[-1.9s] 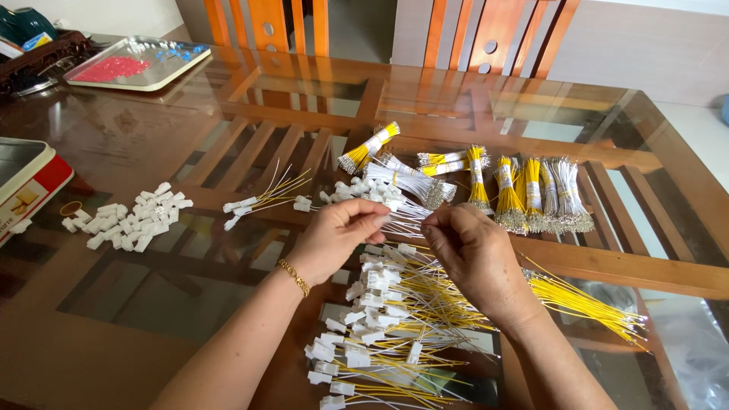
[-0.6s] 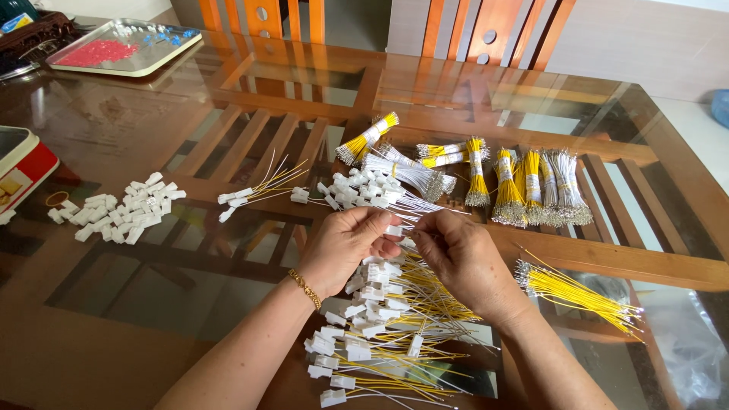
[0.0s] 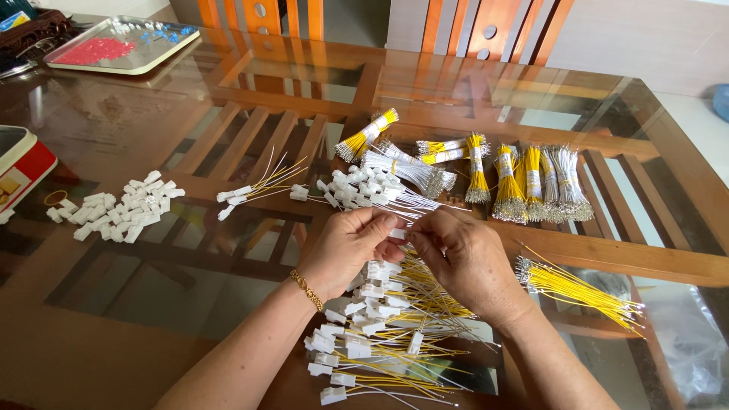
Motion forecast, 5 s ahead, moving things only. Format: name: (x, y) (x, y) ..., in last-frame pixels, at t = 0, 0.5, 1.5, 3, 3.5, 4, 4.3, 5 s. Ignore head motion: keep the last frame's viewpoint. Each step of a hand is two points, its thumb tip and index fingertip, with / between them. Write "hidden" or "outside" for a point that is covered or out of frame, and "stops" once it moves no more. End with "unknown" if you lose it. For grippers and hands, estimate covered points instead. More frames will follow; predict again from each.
bunch of yellow wires with metal terminals: hidden hidden (593, 220) (467, 205) (463, 211) (454, 217) (449, 216) (444, 221)
white plastic connector with wire: (398, 233) (405, 238) (372, 229) (372, 229) (372, 229) (372, 229) hidden hidden
white plastic connector with wire: hidden hidden hidden hidden hidden (364, 195) (411, 219) (410, 226)
left hand: (392, 217)/(402, 222) (409, 239)/(409, 239) (365, 216)/(371, 209) (352, 226)/(357, 217) (362, 214)/(358, 215) (364, 202)/(368, 194) (402, 220)/(412, 212) (401, 219)/(410, 216)
right hand: (415, 241)/(421, 234) (530, 245)/(536, 235) (593, 226)/(590, 223) (458, 224)/(461, 227) (454, 225)/(452, 229) (441, 228)/(442, 231) (437, 226)/(440, 224) (428, 237)/(438, 231)

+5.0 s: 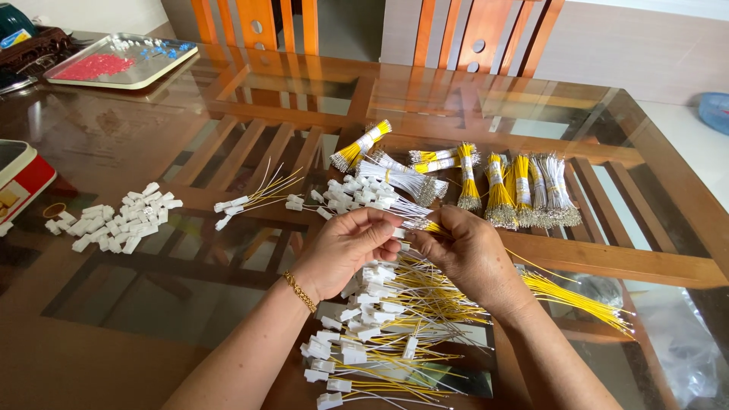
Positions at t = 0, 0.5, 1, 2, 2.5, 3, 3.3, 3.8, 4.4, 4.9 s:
bunch of yellow wires with metal terminals: (431, 227) (427, 231) (450, 207) (441, 216) (435, 225) (431, 221) (425, 228) (426, 221) (436, 220) (423, 224)
white plastic connector with wire: (399, 232) (400, 235) (357, 237) hidden hidden hidden hidden hidden hidden hidden
white plastic connector with wire: hidden hidden hidden (371, 208) (393, 229) (393, 231) (397, 233) (357, 238) (357, 238) hidden
white plastic connector with wire: hidden hidden hidden hidden hidden hidden hidden hidden (373, 207) (393, 232)
left hand: (389, 225)/(398, 223) (393, 227)/(401, 225) (352, 210)/(363, 202) (360, 203)/(369, 198) (382, 215)/(395, 220) (383, 217)/(394, 223) (388, 221)/(395, 224) (324, 214)/(329, 205) (362, 217)/(369, 205) (388, 231)/(392, 224)
right hand: (416, 243)/(425, 237) (413, 246)/(425, 249) (434, 216)/(431, 232) (419, 229)/(421, 232) (415, 239)/(422, 239) (411, 242)/(415, 250) (412, 241)/(423, 247) (419, 235)/(424, 256) (415, 231)/(417, 237) (406, 239)/(410, 244)

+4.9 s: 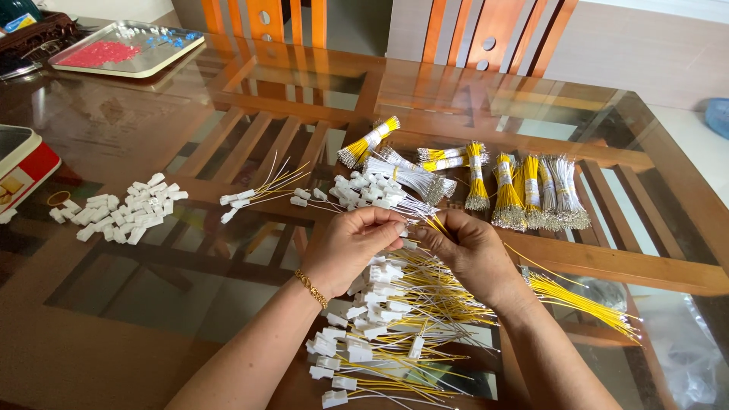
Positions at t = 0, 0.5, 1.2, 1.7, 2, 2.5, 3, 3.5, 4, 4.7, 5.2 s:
bunch of yellow wires with metal terminals: (435, 222) (440, 223) (438, 226) (433, 227) (425, 232) (447, 215) (498, 178) (461, 205) (424, 223) (449, 215) (442, 219)
white plastic connector with wire: (402, 230) (399, 227) (400, 233) (399, 231) (402, 233) (407, 245) (364, 233) (364, 233) hidden hidden hidden
white plastic connector with wire: (298, 202) (298, 202) (298, 202) (298, 202) (298, 202) (298, 202) (319, 191) (340, 180) (404, 223) (399, 222) (403, 227)
left hand: (399, 229)/(403, 222) (394, 220)/(403, 212) (394, 215)/(401, 224) (393, 211)/(395, 222) (397, 212)/(396, 226) (404, 228)/(396, 241) (300, 206)/(300, 198) (341, 188)/(340, 175) (402, 227)/(406, 218) (396, 222)/(402, 203) (400, 227)/(403, 207)
right hand: (417, 238)/(421, 242) (421, 237)/(423, 233) (419, 244)/(422, 234) (417, 244)/(425, 248) (424, 244)/(423, 237) (434, 227)/(433, 236) (488, 192)/(487, 197) (439, 220)/(440, 220) (418, 237)/(426, 254) (425, 234)/(431, 232) (431, 239)/(435, 230)

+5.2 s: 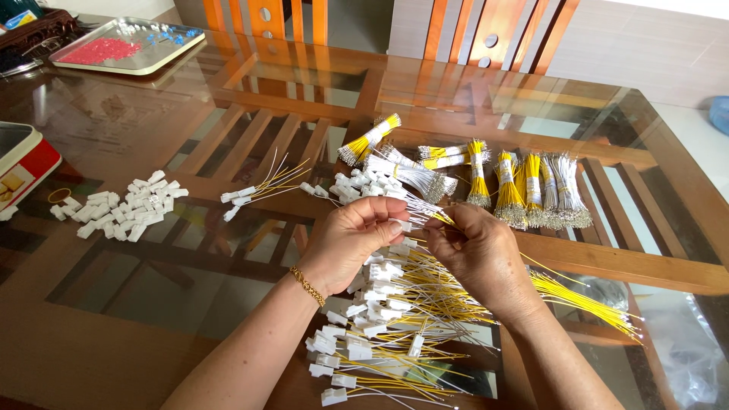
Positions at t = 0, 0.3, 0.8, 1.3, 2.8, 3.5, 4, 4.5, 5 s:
bunch of yellow wires with metal terminals: (442, 218) (440, 220) (434, 222) (509, 184) (441, 219) (444, 219) (448, 218) (445, 217) (436, 225)
white plastic connector with wire: (403, 225) (407, 228) (411, 232) (366, 237) hidden hidden hidden hidden hidden
white plastic connector with wire: (308, 188) (308, 188) (308, 188) hidden (412, 229) (406, 225) (405, 225) (408, 227) (411, 236)
left hand: (399, 226)/(403, 205) (404, 228)/(406, 207) (410, 228)/(406, 202) (337, 196)/(343, 185) (407, 230)/(414, 220) (397, 222)/(407, 215) (394, 222)/(403, 214) (398, 225)/(407, 218) (406, 232)/(411, 228)
right hand: (431, 238)/(435, 229) (426, 238)/(431, 240) (423, 240)/(428, 239) (494, 199)/(484, 204) (426, 233)/(430, 240) (430, 233)/(436, 242) (428, 234)/(430, 238) (429, 232)/(432, 238) (427, 244)/(430, 252)

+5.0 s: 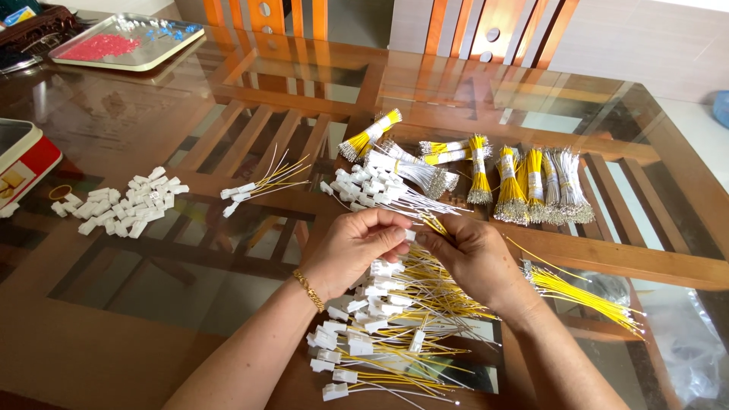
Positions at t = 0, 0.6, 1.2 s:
bunch of yellow wires with metal terminals: (434, 223) (463, 200) (449, 216)
white plastic connector with wire: (409, 235) (366, 230) hidden
white plastic connector with wire: hidden (358, 210) (409, 223)
left hand: (405, 231)/(410, 226) (357, 214)/(357, 208) (409, 224)/(410, 218)
right hand: (426, 242)/(429, 251) (450, 216)/(449, 219) (436, 229)/(438, 244)

